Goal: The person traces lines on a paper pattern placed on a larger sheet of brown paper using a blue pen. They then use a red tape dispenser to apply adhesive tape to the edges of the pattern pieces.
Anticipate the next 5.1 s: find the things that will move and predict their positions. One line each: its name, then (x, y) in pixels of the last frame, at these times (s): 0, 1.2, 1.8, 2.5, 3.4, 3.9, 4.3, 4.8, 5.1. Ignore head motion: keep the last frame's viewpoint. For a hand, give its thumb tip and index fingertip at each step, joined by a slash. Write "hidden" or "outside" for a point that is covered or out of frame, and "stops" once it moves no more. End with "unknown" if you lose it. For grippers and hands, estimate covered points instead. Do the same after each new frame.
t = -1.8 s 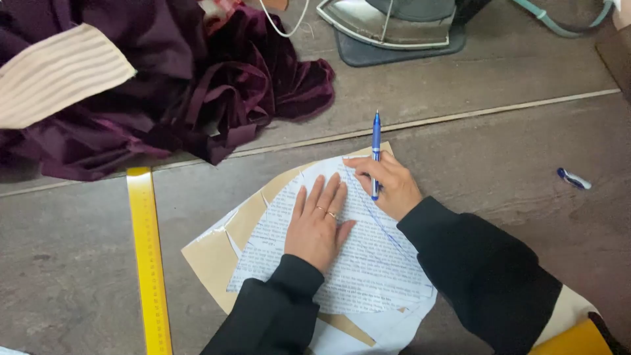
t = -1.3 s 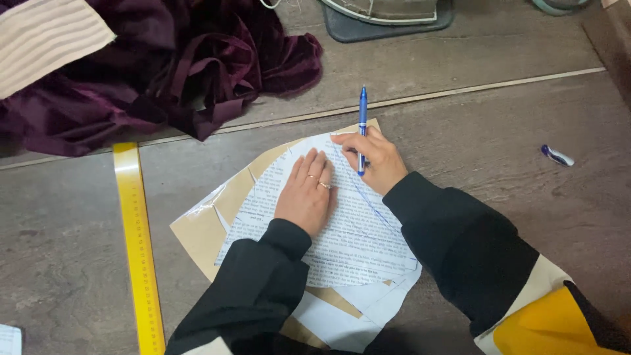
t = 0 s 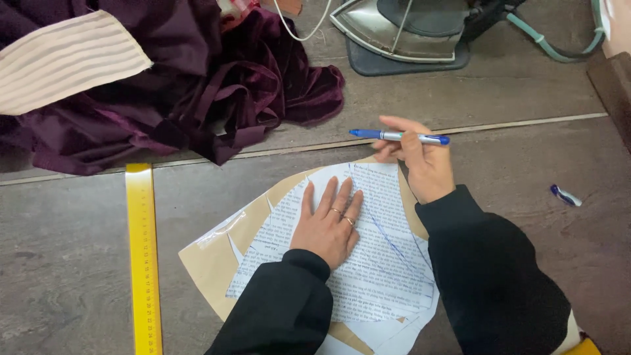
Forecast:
blue pen: (399, 136) (394, 154) (405, 144) (345, 148) (343, 150) (349, 146) (354, 145) (370, 139) (374, 138)
white printed paper pattern piece: (347, 251) (360, 251) (353, 246) (348, 253) stops
left hand: (353, 229)/(361, 195) (380, 235)/(370, 195) (375, 231)/(365, 191) stops
right hand: (407, 129)/(382, 120) (378, 169)/(371, 169) (401, 145)/(377, 129) (331, 155)/(327, 152) (328, 158)/(326, 157) (337, 155)/(332, 152) (340, 154)/(337, 151) (355, 148)/(349, 144) (358, 145)/(353, 143)

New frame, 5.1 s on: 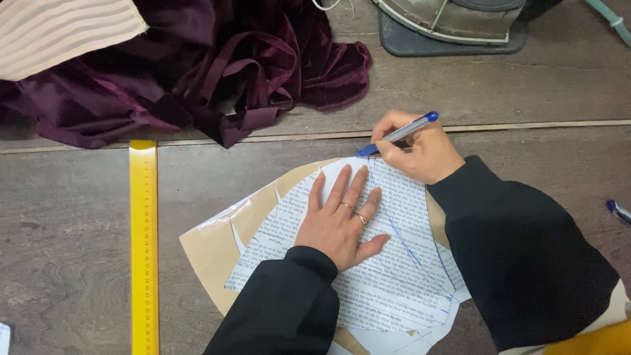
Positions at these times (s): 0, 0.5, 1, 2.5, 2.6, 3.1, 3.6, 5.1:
blue pen: (398, 134) (434, 163) (465, 201) outside outside outside (562, 353) (498, 293)
white printed paper pattern piece: (355, 258) (354, 257) (363, 261) (394, 263) (398, 262) (414, 270) (388, 258) (388, 257)
left hand: (387, 237)/(379, 193) (386, 239)/(377, 192) (392, 243)/(384, 195) (402, 249)/(393, 201) (405, 250)/(394, 202) (407, 251)/(398, 204) (405, 254)/(397, 210) (404, 255)/(397, 210)
right hand: (379, 141)/(374, 138) (414, 160)/(401, 150) (450, 203)/(431, 197) outside outside outside/(497, 350) (542, 346)/(532, 323) (485, 306)/(479, 306)

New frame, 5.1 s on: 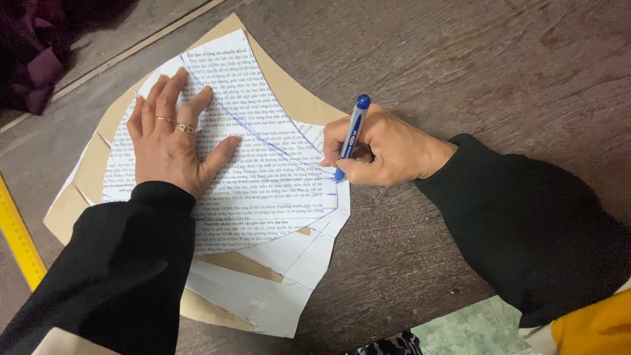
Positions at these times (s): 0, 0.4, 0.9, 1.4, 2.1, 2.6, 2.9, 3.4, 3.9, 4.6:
blue pen: (352, 138) (352, 138) (350, 141) (157, 34) (127, 40) (127, 42) (129, 42) (130, 42) (132, 43) (140, 51)
white printed paper pattern piece: (222, 153) (219, 152) (219, 165) (206, 173) (192, 170) (194, 169) (191, 171) (199, 168) (200, 170) (198, 164)
left hand: (236, 142)/(209, 93) (235, 141)/(207, 92) (234, 141)/(205, 92) (224, 141)/(196, 90) (207, 128)/(186, 96) (206, 134)/(182, 103) (210, 151)/(177, 104) (216, 156)/(192, 114) (215, 157)/(194, 122) (214, 155)/(191, 125)
right hand: (341, 161)/(335, 165) (337, 162)/(335, 167) (329, 166)/(329, 167) (128, 55)/(119, 35) (113, 58)/(110, 55) (111, 58)/(108, 53) (117, 63)/(111, 56) (117, 55)/(114, 55) (119, 60)/(114, 57) (130, 70)/(121, 70)

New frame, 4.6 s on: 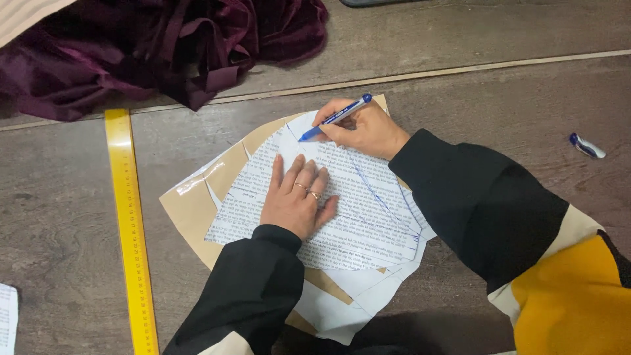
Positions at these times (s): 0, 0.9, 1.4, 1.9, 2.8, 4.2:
blue pen: (335, 118) (336, 122) (344, 132) (356, 140) (358, 150) (433, 207)
left hand: (335, 196)/(326, 168) (325, 212)/(328, 176) (327, 214)/(328, 186) (326, 213)/(328, 186) (328, 213)/(329, 191) (330, 212)/(340, 190)
right hand: (322, 128)/(312, 124) (322, 131)/(313, 127) (329, 145)/(323, 142) (342, 151)/(334, 149) (345, 160)/(334, 153) (422, 220)/(417, 222)

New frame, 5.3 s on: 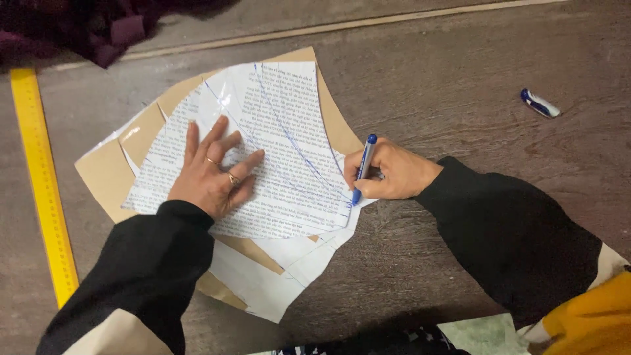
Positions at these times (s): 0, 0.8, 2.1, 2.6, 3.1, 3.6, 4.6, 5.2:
blue pen: (364, 170) (260, 185) (217, 95) (220, 97) (219, 98) (223, 96) (306, 133) (378, 254)
white printed paper pattern piece: (251, 160) (249, 160) (240, 150) (246, 152) (246, 151) (247, 150) (257, 152) (262, 162)
left hand: (252, 178)/(264, 153) (250, 178)/(257, 151) (215, 121)/(209, 83) (218, 119)/(212, 83) (215, 120)/(210, 85) (214, 118)/(210, 86) (219, 123)/(213, 86) (213, 123)/(211, 88)
right hand: (354, 186)/(354, 190) (243, 185)/(237, 161) (224, 115)/(191, 86) (224, 115)/(197, 91) (215, 116)/(196, 92) (218, 116)/(201, 90) (284, 128)/(286, 102) (356, 234)/(350, 235)

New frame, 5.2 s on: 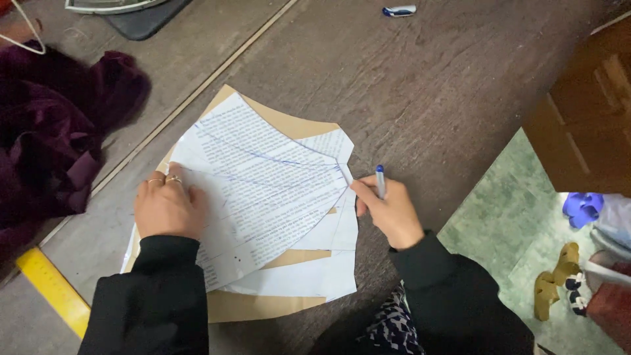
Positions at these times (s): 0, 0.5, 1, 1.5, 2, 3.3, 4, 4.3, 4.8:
blue pen: (381, 182) (373, 185) (364, 199) (354, 204) (353, 218) (342, 233) stops
white printed paper pattern piece: (251, 189) (251, 193) (254, 196) (252, 198) (250, 207) stops
left hand: (194, 194)/(173, 169) (189, 192)/(176, 172) (187, 188)/(176, 166) (184, 188)/(176, 170) (182, 191)/(178, 169) (182, 190)/(177, 168) (184, 191)/(179, 169) (185, 191)/(177, 169) (211, 194)/(179, 167)
right hand: (355, 181)/(352, 188) (345, 189)/(348, 196) (346, 203)/(348, 211) (341, 211)/(347, 217) (338, 225)/(348, 230) (341, 235)/(349, 238) (339, 236)/(350, 238) (340, 234)/(349, 237) (341, 237)/(337, 225)

